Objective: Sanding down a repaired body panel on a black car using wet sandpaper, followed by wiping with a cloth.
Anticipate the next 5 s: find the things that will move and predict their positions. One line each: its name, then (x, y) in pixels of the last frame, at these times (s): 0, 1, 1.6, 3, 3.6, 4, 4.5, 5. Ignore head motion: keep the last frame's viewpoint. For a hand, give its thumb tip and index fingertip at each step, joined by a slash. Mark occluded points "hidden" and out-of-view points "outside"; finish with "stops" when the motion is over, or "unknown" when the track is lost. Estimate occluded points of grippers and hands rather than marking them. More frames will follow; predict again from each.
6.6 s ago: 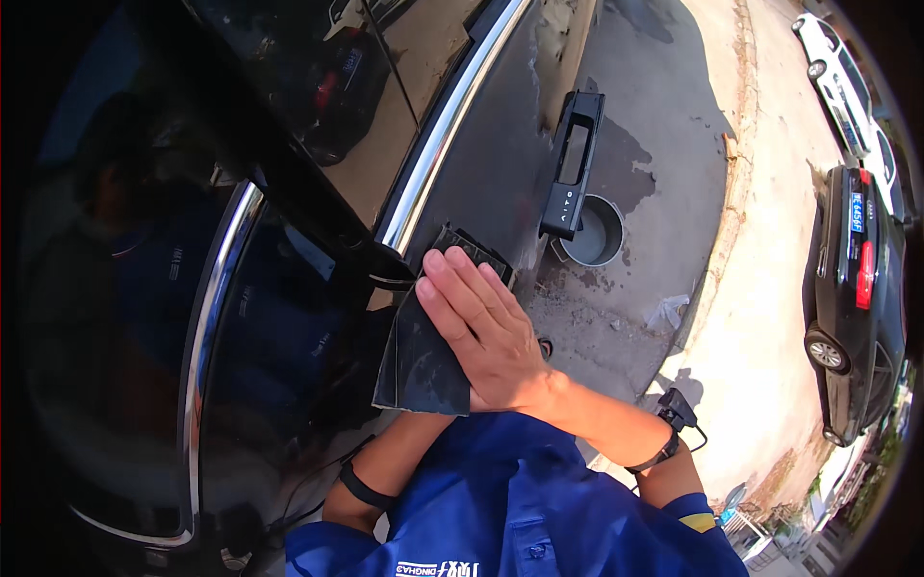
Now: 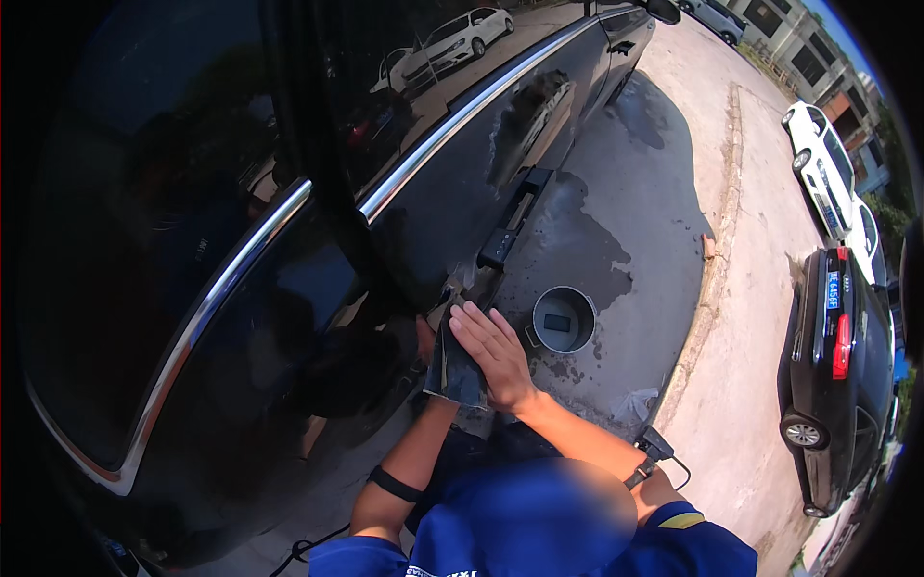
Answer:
dark sandpaper sheet: (455, 361) (540, 342) (545, 351) (370, 260) (364, 267) (368, 300) (366, 277) (360, 268)
black rear car door: (455, 195) (480, 232) (480, 232) (511, 162) (511, 158) (501, 162) (490, 163) (492, 161)
right hand: (476, 361)/(470, 316) (543, 351)/(545, 345) (541, 351)/(542, 355) (387, 276)/(383, 207) (393, 284)/(379, 210) (402, 305)/(385, 233) (401, 295)/(386, 225) (404, 286)/(382, 218)

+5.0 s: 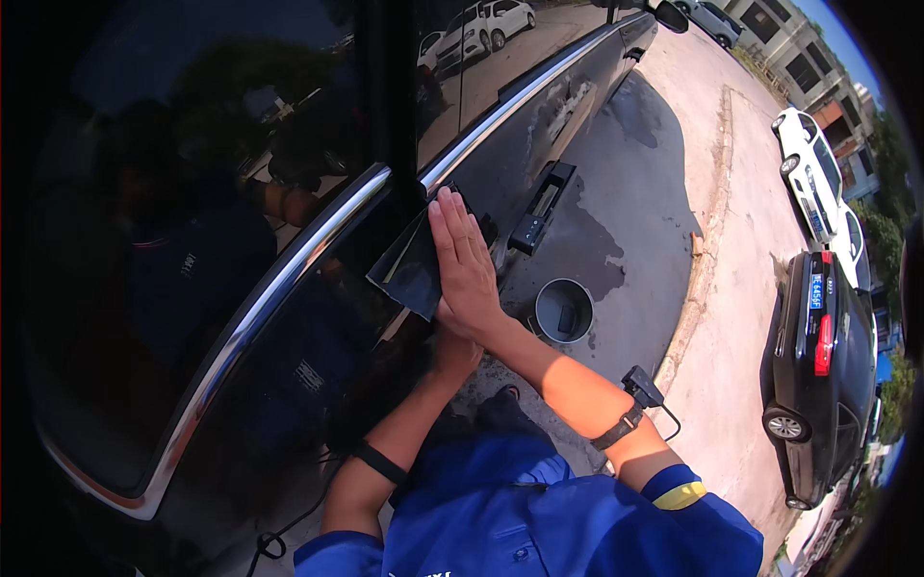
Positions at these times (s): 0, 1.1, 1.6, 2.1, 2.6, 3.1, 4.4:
dark sandpaper sheet: (413, 264) (423, 299) (423, 290) (411, 259) (434, 304) (417, 301) (408, 254)
black rear car door: (500, 156) (494, 163) (488, 163) (490, 151) (493, 169) (474, 163) (477, 140)
right hand: (455, 282)/(442, 215) (460, 299)/(441, 230) (457, 299)/(443, 233) (454, 281)/(439, 210) (463, 302)/(443, 234) (454, 309)/(436, 241) (451, 280)/(437, 210)

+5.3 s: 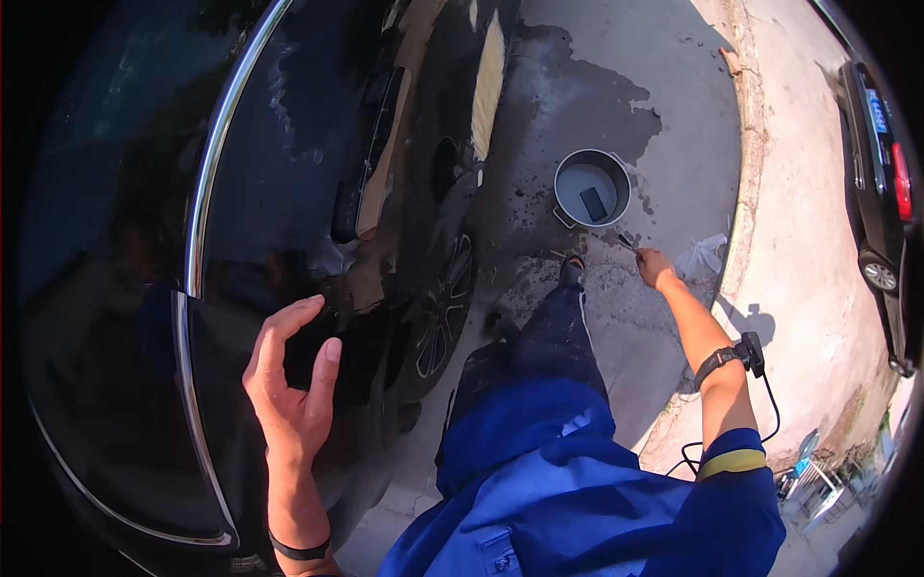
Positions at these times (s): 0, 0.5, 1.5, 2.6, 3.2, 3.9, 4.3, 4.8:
dark sandpaper sheet: (630, 245) (578, 203) (471, 189) (460, 182) stops
left hand: (332, 339)/(317, 305) (238, 219)/(188, 209) (280, 145)/(234, 160) (324, 112)/(283, 116) (323, 122)/(281, 122) (323, 128)/(280, 126) (324, 128)/(281, 123) (318, 132)/(270, 126)
right hand: (636, 258)/(631, 250) (585, 211)/(583, 203) (467, 192)/(483, 178) (449, 189)/(470, 182) (451, 186)/(467, 183) (457, 182)/(466, 183) stops

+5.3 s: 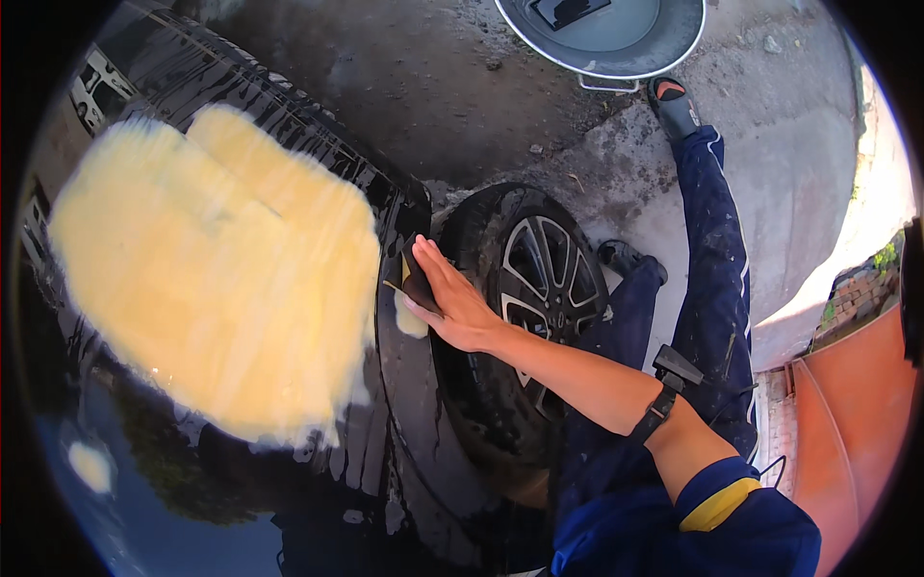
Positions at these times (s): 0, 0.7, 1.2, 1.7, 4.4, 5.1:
dark sandpaper sheet: (414, 281) (414, 267) (493, 138) (576, 35) (679, 39) hidden
right hand: (405, 288)/(418, 232) (404, 289)/(416, 235) (505, 158)/(490, 120) (575, 46)/(570, 30) (658, 25)/(675, 14) (621, 11)/outside

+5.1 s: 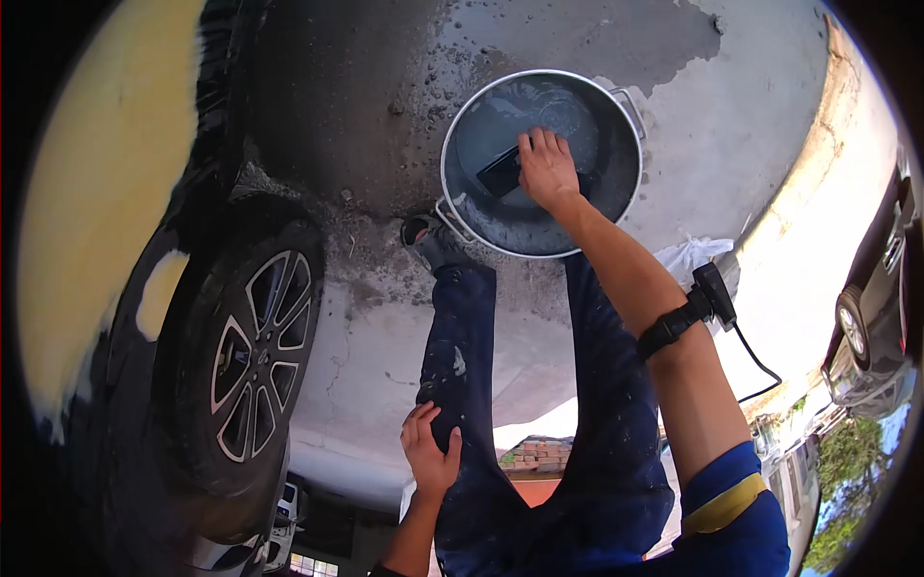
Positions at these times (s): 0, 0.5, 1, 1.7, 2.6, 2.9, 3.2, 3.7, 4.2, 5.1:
gray-blue cloth: hidden hidden (543, 181) (506, 249) (464, 320) (488, 220) (497, 245) (465, 302) (422, 304) (462, 287)
left hand: (457, 430)/(439, 409) (451, 434)/(436, 416) (489, 276)/(498, 264) (481, 325)/(467, 270) (380, 431)/(395, 347) (390, 186)/(439, 162) (427, 208)/(472, 182) (396, 261)/(440, 225) (397, 263)/(436, 233) (389, 286)/(433, 238)
right hand: (526, 177)/(521, 143) (490, 155)/(493, 138) (532, 231)/(565, 176) (544, 206)/(566, 178) (530, 158)/(472, 163) (536, 208)/(497, 162) (504, 320)/(531, 187) (476, 430)/(466, 344) (438, 394)/(448, 343) (471, 447)/(490, 398)

